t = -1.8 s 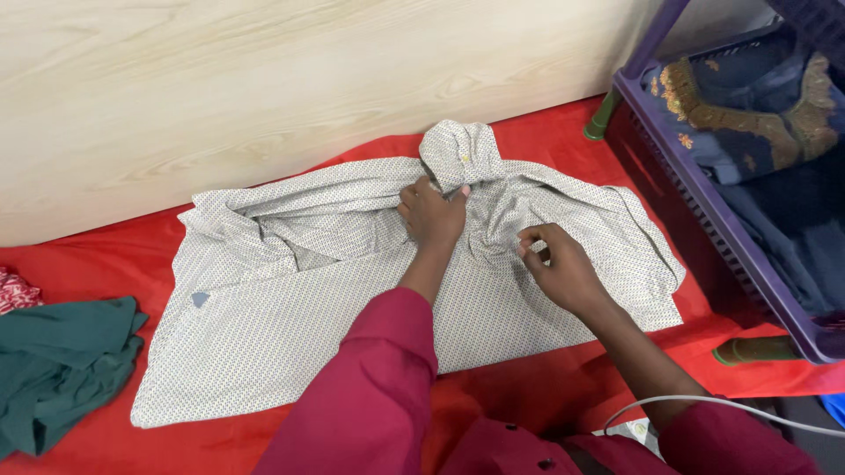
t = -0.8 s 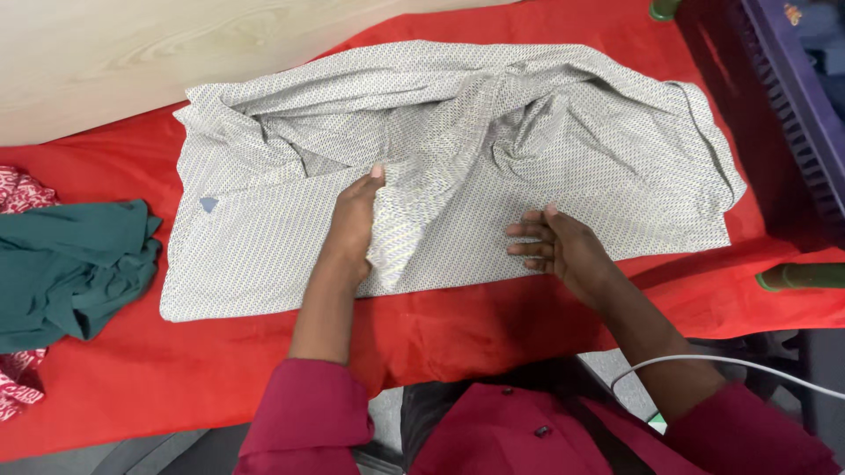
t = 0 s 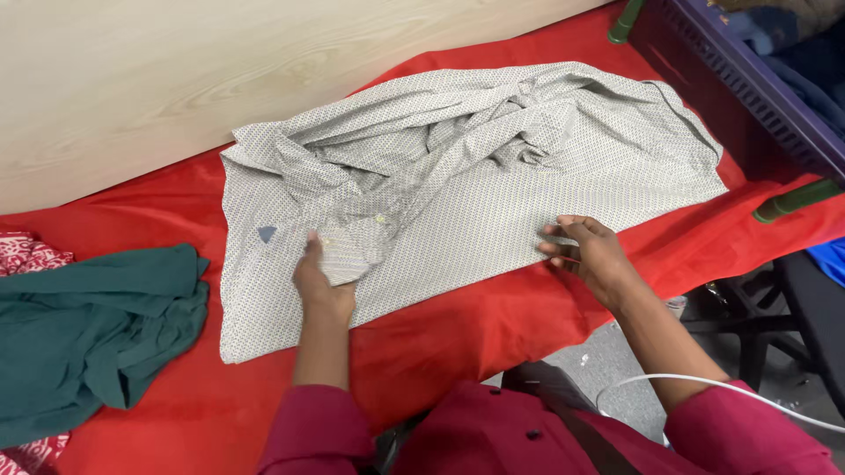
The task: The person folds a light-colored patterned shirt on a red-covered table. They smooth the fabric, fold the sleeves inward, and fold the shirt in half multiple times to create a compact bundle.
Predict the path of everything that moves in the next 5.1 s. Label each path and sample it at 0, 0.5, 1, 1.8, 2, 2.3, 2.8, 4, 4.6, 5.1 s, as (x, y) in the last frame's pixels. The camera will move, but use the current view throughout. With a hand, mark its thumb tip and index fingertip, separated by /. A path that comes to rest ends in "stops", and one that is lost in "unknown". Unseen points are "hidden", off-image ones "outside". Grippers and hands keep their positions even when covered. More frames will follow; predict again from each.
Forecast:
light patterned long-sleeved shirt: (462, 198) (465, 203) (459, 209) (496, 203) (482, 209) (481, 193) (472, 193) (452, 187) (447, 196) (447, 196)
left hand: (313, 235)/(317, 236) (322, 251)/(317, 248) (283, 286)/(262, 282) (491, 164)/(477, 167) (518, 144)/(496, 157) (511, 138)/(503, 142) (498, 142)/(502, 123) (285, 282)/(249, 290) (260, 300)/(219, 291) (392, 288)/(383, 259)
right hand: (565, 220)/(558, 223) (518, 218)/(499, 228) (564, 205)/(560, 215) (625, 161)/(619, 181) (630, 161)/(627, 169) (650, 167)/(636, 174) (650, 196)/(655, 170) (535, 233)/(521, 243) (527, 266)/(522, 273) (494, 259)/(495, 230)

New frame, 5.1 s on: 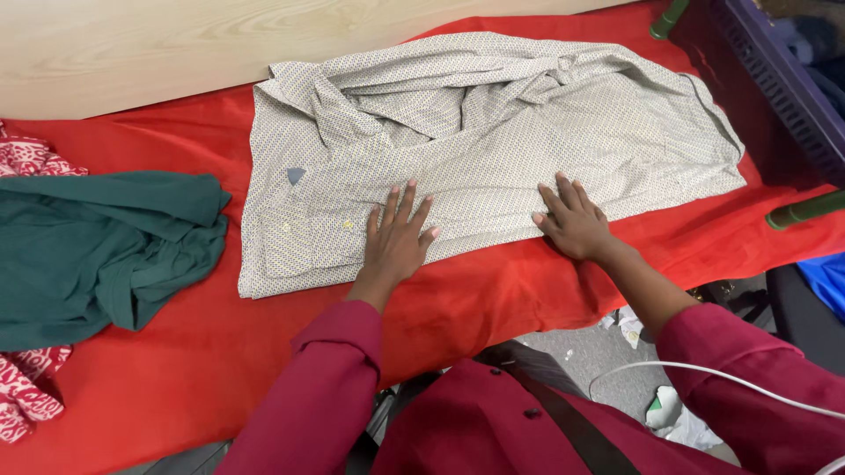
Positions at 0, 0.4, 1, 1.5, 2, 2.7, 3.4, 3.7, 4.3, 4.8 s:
light patterned long-sleeved shirt: (482, 152) (482, 152) (508, 138) (509, 177) (518, 161) (512, 166) (526, 162) (544, 176) (506, 174) (514, 174)
left hand: (435, 223)/(428, 196) (346, 261)/(321, 259) (310, 225)/(303, 226) (315, 264)/(291, 259) (352, 251)/(290, 259) (382, 143)/(345, 144) (534, 89)/(515, 93) (550, 130)/(533, 135) (594, 194)/(580, 186) (575, 143)/(568, 160)
right hand: (537, 211)/(541, 183) (673, 210)/(671, 219) (692, 174)/(691, 182) (717, 200)/(725, 207) (705, 212)/(735, 210) (603, 157)/(596, 153) (596, 97)/(561, 111) (615, 164)/(601, 163) (606, 235)/(623, 197) (727, 148)/(677, 162)

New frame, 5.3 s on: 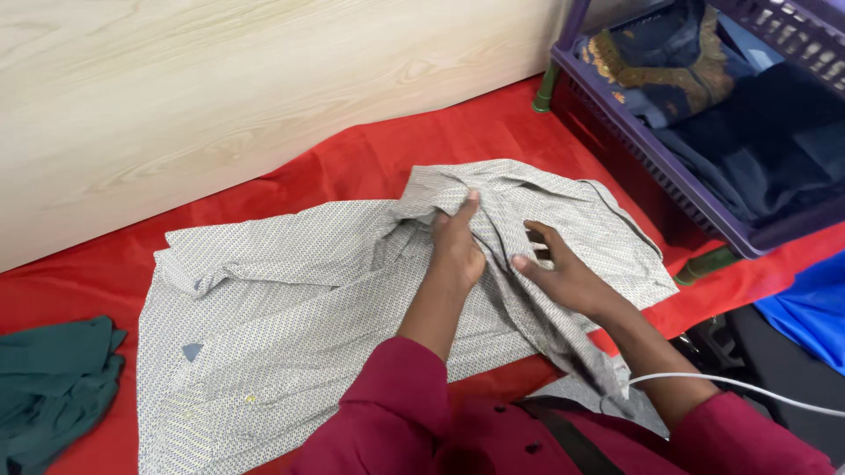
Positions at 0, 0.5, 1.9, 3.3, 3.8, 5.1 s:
light patterned long-sleeved shirt: (409, 284) (436, 257) (439, 259) (441, 263) (443, 256) (466, 244)
left hand: (473, 192)/(468, 188) (397, 159)/(429, 167) (452, 146)/(458, 126) (472, 163)/(465, 152) (470, 165)/(461, 158) (494, 112)/(495, 104)
right hand: (516, 260)/(529, 229) (518, 202)/(517, 215) (531, 177)/(531, 161) (560, 179)/(562, 173) (555, 178)/(558, 176) (582, 138)/(584, 143)

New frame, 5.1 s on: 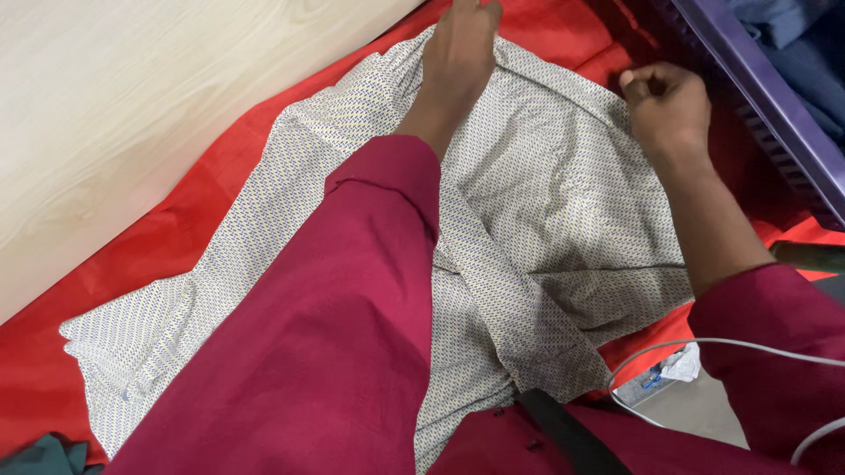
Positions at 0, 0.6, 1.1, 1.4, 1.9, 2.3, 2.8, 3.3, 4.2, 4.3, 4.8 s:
light patterned long-sleeved shirt: (456, 257) (452, 252) (446, 253) (454, 253) (449, 262) (449, 262) (356, 317) (334, 385) (236, 389) (236, 389) (178, 361)
left hand: (483, 33)/(486, 21) (507, 74)/(513, 21) (502, 45)/(506, 7) (507, 64)/(506, 26) (504, 79)/(500, 33) (421, 269)/(416, 242) (382, 424)/(377, 403) outside/(391, 470) (223, 423)/(230, 404) (199, 413)/(206, 395) (118, 405)/(124, 386)
right hand: (624, 79)/(626, 86) (564, 130)/(582, 90) (616, 109)/(616, 93) (624, 96)/(635, 98) (575, 165)/(595, 122) (478, 278)/(506, 217) (480, 343)/(483, 308) (551, 417)/(547, 386) (260, 404)/(262, 380) (212, 395)/(214, 374) (75, 358)/(47, 341)

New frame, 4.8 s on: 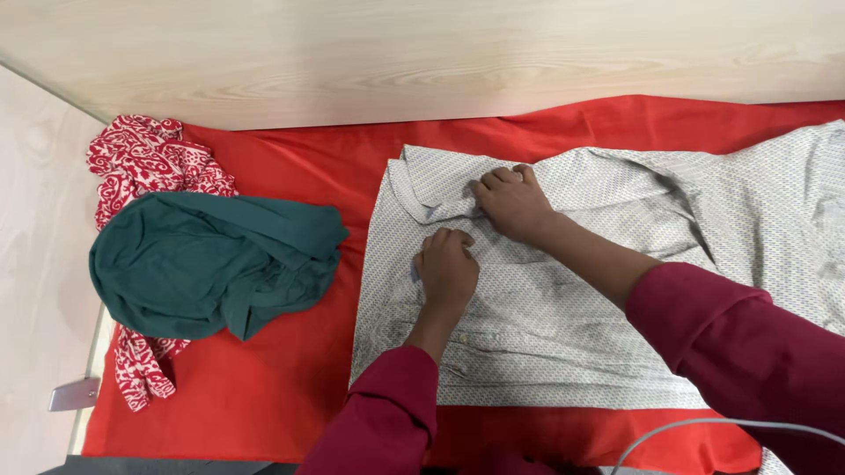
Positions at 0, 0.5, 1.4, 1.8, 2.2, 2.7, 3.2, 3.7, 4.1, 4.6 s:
light patterned long-sleeved shirt: (621, 231) (551, 249) (621, 280) (659, 272) (681, 291) (704, 293) (715, 289) (720, 296) (725, 288) (707, 287)
left hand: (463, 254)/(470, 245) (452, 187)/(458, 177) (456, 207)/(426, 180) (672, 268)/(672, 254) (776, 276)/(744, 277) (764, 293)/(720, 295) (755, 307)/(725, 311) (812, 228)/(795, 216) (751, 209)/(713, 200) (732, 214)/(746, 191)
right hand: (484, 204)/(474, 185) (474, 117)/(472, 99) (647, 275)/(651, 265) (778, 293)/(798, 299) outside outside outside outside outside outside

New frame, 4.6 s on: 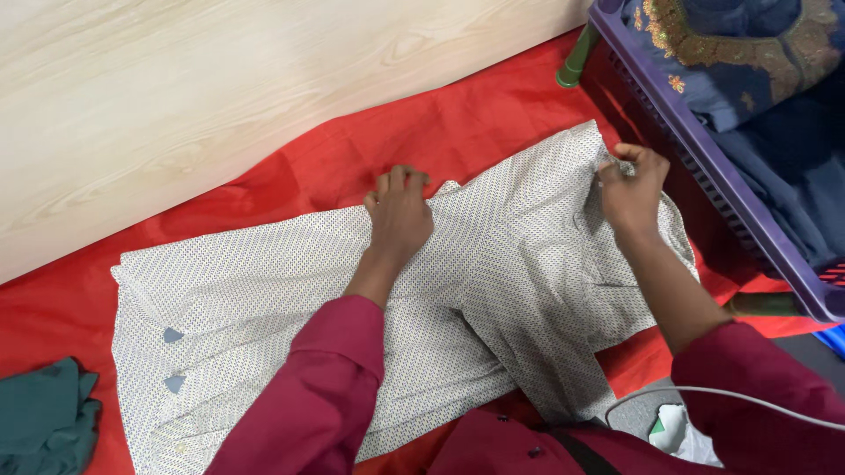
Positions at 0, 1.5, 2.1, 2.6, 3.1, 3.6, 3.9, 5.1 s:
light patterned long-sleeved shirt: (422, 290) (421, 295) (425, 303) (403, 319) (376, 299) (272, 334) (282, 347) (288, 369)
left hand: (423, 210)/(426, 184) (503, 301)/(459, 304) (463, 314)/(454, 308) (289, 288)/(301, 281) (164, 290)/(185, 278) (115, 415)/(145, 396) (110, 410)/(127, 406) (122, 462)/(137, 454)
right hand: (600, 165)/(613, 153) (574, 280)/(576, 283) (598, 290)/(614, 275) (452, 346)/(449, 329) (266, 359)/(273, 351) (248, 332)/(252, 334) (259, 350)/(266, 350) (267, 396)/(281, 403)

